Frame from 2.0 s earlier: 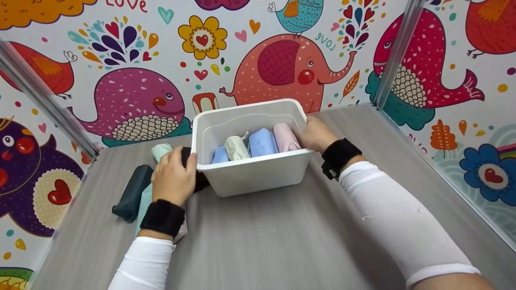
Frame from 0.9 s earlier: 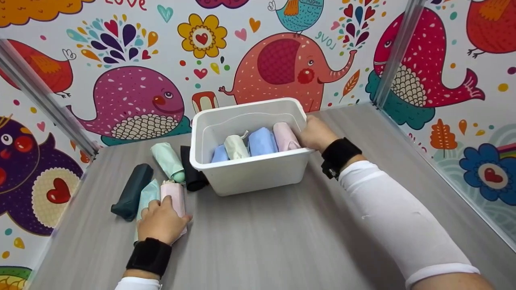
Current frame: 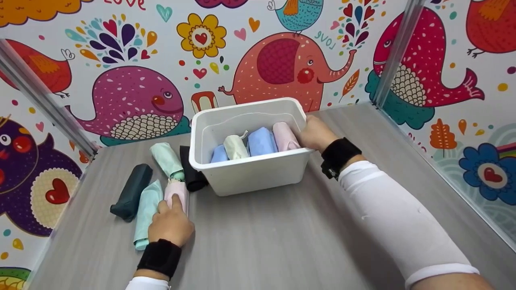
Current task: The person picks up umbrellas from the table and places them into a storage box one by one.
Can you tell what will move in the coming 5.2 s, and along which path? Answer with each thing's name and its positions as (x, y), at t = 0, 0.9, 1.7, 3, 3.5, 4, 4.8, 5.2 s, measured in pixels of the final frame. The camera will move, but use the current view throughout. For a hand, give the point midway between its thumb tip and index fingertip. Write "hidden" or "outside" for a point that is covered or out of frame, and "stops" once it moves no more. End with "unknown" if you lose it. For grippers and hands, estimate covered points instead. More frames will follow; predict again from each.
pale pink folded umbrella: (177, 203) (171, 184) (192, 139) (215, 129) (214, 130) (218, 138) (218, 139) (221, 149)
left hand: (179, 211) (169, 194) (189, 146) (226, 141) (227, 144) (229, 151) (233, 150) (220, 132)

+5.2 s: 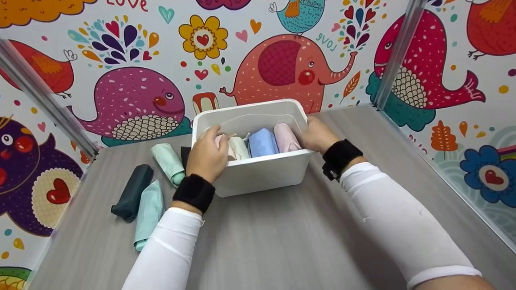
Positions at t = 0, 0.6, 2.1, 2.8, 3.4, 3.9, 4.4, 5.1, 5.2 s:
light turquoise folded umbrella: (148, 214) hidden (153, 202) (152, 192) (174, 142) (197, 127) (215, 123) (229, 129) (230, 129)
left hand: (221, 133) (167, 159) (157, 209) (154, 194) (170, 139) (196, 124) (216, 117) (239, 136) (241, 138)

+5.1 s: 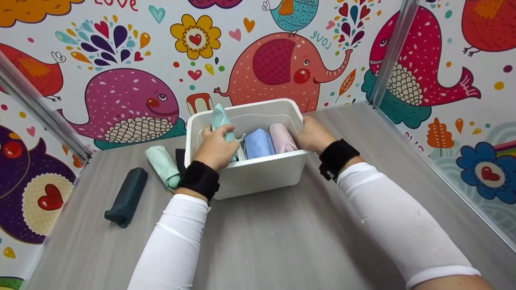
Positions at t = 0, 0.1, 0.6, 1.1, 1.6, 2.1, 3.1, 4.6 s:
light turquoise folded umbrella: (223, 130) (225, 131) (228, 133) (240, 142) stops
left hand: (234, 137) (237, 139) (238, 142) (240, 144) (242, 145) (233, 139) (168, 147) (121, 190)

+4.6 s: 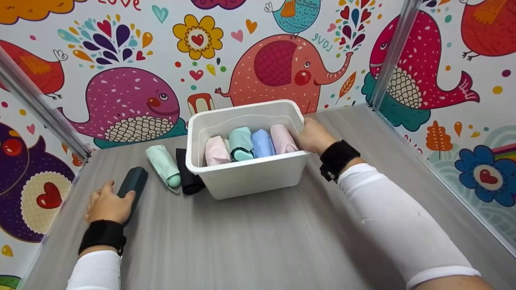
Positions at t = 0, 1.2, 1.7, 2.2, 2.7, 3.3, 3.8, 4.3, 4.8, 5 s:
dark teal folded umbrella: (130, 192) (132, 190) (131, 190) (129, 188) (134, 166) (169, 133) (201, 125) (211, 128) (218, 132) (221, 134)
left hand: (121, 189) (126, 199) (123, 200) (121, 198) (127, 176) (161, 139) (194, 133) (206, 134) (215, 137) (219, 139)

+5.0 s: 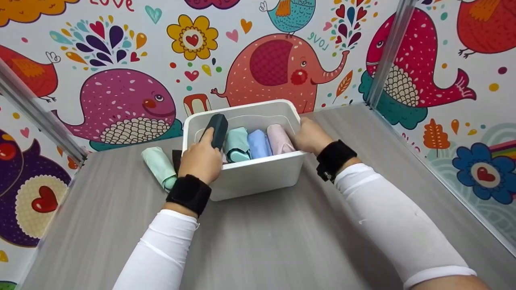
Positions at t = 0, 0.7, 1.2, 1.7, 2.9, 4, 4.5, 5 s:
dark teal folded umbrella: (216, 135) (219, 140) (220, 142) stops
black folded umbrella: (177, 160) (177, 160) (177, 160) (177, 160) (177, 160) (180, 172) stops
left hand: (215, 140) (225, 144) (233, 146) (212, 136) (174, 166) (195, 179) (196, 184) (196, 191)

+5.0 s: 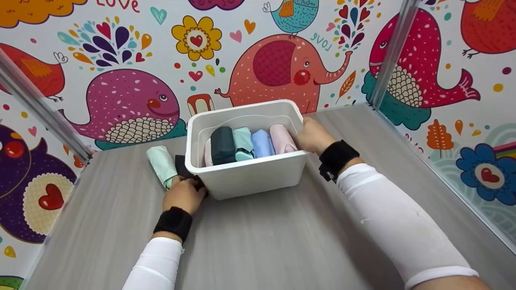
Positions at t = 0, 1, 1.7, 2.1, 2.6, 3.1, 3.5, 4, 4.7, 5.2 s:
black folded umbrella: (185, 171) (186, 183) (166, 165) (166, 142) (198, 134) (205, 135) (208, 139) stops
left hand: (199, 190) (188, 198) (164, 177) (163, 156) (193, 144) (202, 145) (207, 146) (214, 149) stops

